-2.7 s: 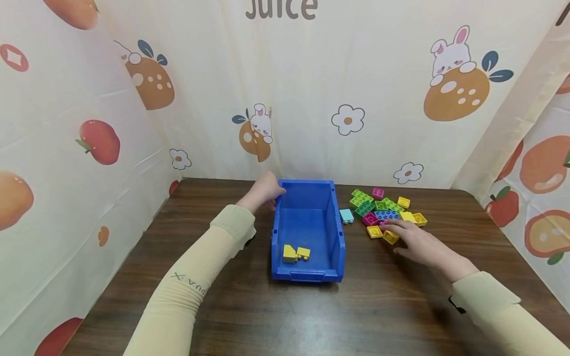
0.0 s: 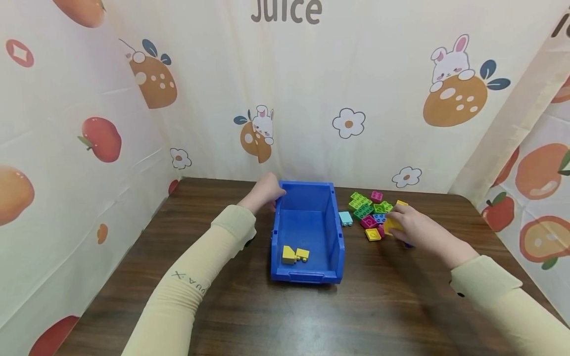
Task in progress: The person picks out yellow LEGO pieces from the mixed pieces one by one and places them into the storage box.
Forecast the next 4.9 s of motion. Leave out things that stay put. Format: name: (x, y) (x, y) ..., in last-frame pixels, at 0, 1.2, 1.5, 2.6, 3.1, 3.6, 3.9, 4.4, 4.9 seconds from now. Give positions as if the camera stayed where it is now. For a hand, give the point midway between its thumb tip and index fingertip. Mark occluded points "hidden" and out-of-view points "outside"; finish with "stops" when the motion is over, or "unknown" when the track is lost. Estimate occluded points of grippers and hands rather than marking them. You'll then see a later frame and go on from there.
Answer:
tall yellow LEGO brick: (392, 225) (375, 208) (365, 204) (329, 207) (317, 212) (307, 219) (304, 223) (303, 227) (303, 233)
right hand: (390, 227) (370, 212) (360, 209) (322, 211) (310, 217) (302, 224) (300, 228) (299, 232) (299, 237)

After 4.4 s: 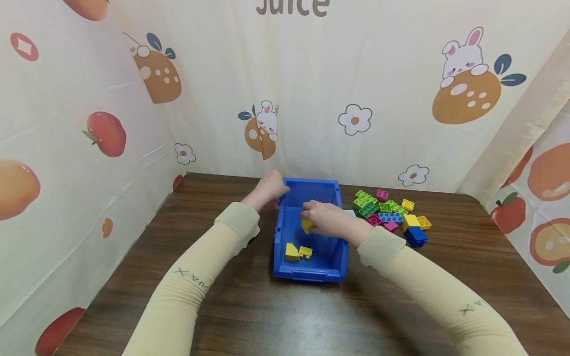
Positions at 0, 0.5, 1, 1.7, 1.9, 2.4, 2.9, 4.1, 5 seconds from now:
right hand: (303, 230) (303, 235) (301, 238) (300, 241) (301, 239) (305, 234) (313, 227) (348, 213) (366, 231)

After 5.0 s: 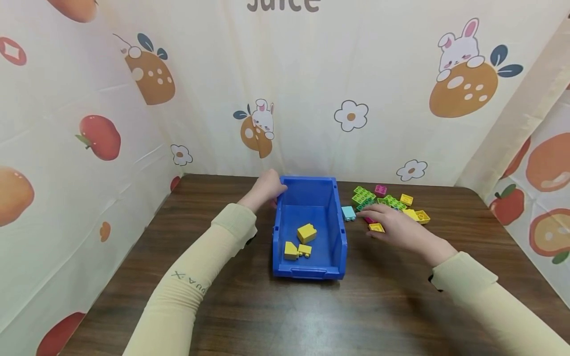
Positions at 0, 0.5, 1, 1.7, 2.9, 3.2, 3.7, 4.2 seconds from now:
flat square yellow LEGO brick: (376, 228) (376, 228) (377, 230) (374, 229) (373, 222) (369, 216) (364, 203) (359, 191)
right hand: (364, 228) (369, 234) (373, 235) (372, 234) (372, 230) (367, 223) (366, 209) (356, 197)

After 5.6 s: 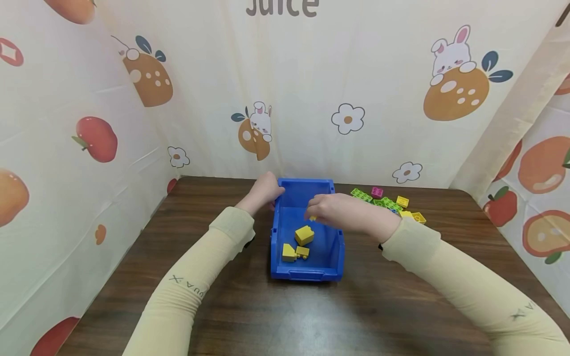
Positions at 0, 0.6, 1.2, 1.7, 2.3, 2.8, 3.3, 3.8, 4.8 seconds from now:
flat square yellow LEGO brick: (313, 218) (306, 236) (306, 242) (308, 244) (310, 245) (314, 248) (318, 251) stops
right hand: (310, 226) (302, 244) (302, 248) (306, 251) (308, 250) (309, 248) (310, 244) (313, 234) (341, 203)

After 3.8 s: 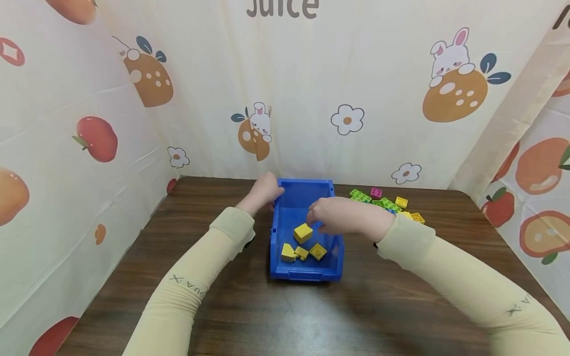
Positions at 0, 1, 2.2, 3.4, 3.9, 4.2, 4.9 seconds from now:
right hand: (313, 234) (340, 204) (389, 183) (403, 207) (401, 215) stops

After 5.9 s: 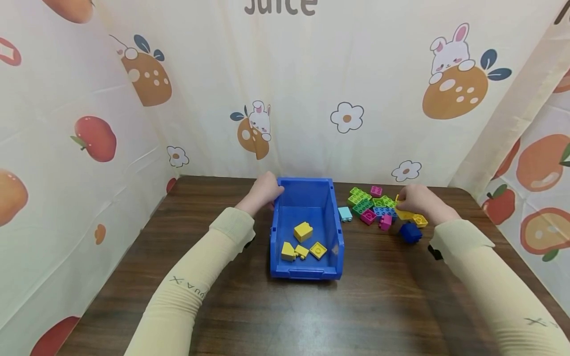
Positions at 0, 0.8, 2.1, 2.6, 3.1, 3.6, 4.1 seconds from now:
yellow LEGO brick: (403, 214) (386, 185) (348, 184) (329, 191) (315, 203) (309, 221) (307, 240)
right hand: (400, 206) (381, 189) (341, 185) (321, 193) (308, 207) (302, 227) (302, 244)

